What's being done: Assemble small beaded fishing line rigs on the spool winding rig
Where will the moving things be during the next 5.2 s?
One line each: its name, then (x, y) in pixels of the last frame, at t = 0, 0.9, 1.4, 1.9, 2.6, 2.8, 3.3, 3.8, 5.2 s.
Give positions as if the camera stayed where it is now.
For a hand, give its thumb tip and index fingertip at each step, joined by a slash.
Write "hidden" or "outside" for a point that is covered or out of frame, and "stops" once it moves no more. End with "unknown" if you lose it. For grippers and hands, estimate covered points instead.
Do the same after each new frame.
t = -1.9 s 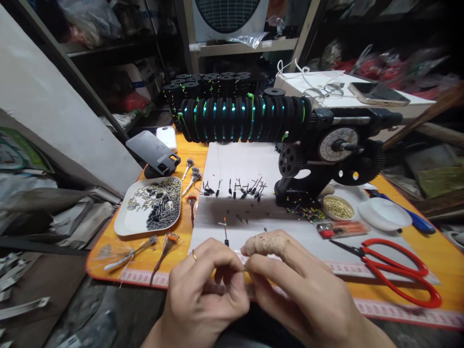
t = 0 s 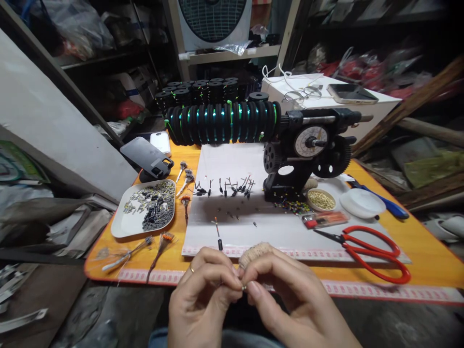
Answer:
fishing line rig with black sleeve and orange beads: (220, 244) (227, 242) (240, 228) (248, 217) (254, 226) (257, 228) (259, 227) (259, 229) (248, 239)
left hand: (239, 281)/(241, 293) (251, 281)/(248, 287) (234, 274)/(249, 272) (241, 251)/(249, 255) (240, 248)/(246, 254) (239, 246)/(245, 254) (237, 246)/(246, 252) (237, 247)/(245, 251) (283, 293)/(296, 296)
right hand: (252, 288)/(243, 299) (266, 286)/(249, 283) (271, 275)/(265, 283) (273, 252)/(268, 254) (280, 257)/(274, 254) (284, 257)/(279, 254) (285, 258)/(279, 255) (282, 256)/(278, 253) (280, 307)/(280, 313)

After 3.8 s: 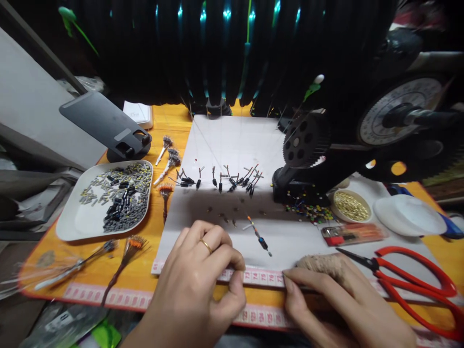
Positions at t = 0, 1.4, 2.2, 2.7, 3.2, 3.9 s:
fishing line rig with black sleeve and orange beads: (262, 242) (250, 286) (238, 307) (228, 302) (228, 296) (239, 280)
right hand: (290, 281)/(285, 280) outside unknown

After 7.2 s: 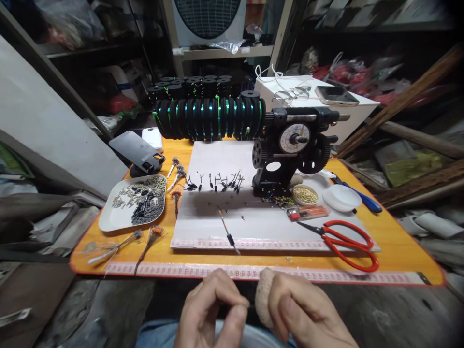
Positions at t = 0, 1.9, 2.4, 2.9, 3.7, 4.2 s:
fishing line rig with black sleeve and orange beads: (230, 239) (221, 239) (219, 238) (219, 236) (201, 232) (216, 220)
red-handled scissors: (342, 242) hidden (291, 336) (334, 315) (347, 237) (347, 237)
left hand: (242, 296)/(247, 309) (236, 282)/(251, 296) (235, 285)/(250, 301) (230, 280)/(246, 299) (221, 272)/(221, 252) (214, 270)/(228, 273)

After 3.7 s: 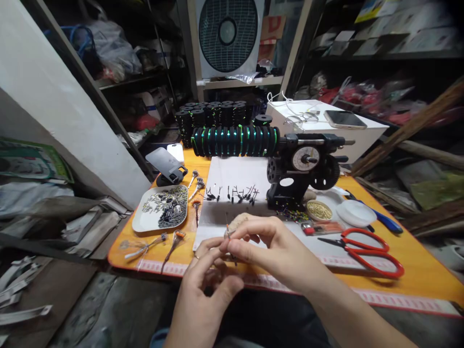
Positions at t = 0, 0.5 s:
fishing line rig with black sleeve and orange beads: (228, 235) (238, 226)
left hand: (245, 270)/(243, 255) (234, 274)/(246, 279)
right hand: (221, 246)/(226, 255) (233, 225)/(236, 242)

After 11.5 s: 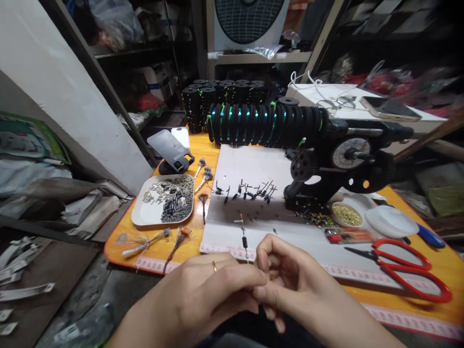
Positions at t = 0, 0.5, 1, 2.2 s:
fishing line rig with black sleeve and orange beads: (244, 241) (245, 231) (268, 242) (237, 234)
left hand: (256, 304)/(272, 296) (238, 271)/(245, 266) (259, 273)/(272, 250) (246, 262)/(264, 277)
right hand: (244, 289)/(261, 274) (275, 276)/(271, 275) unknown

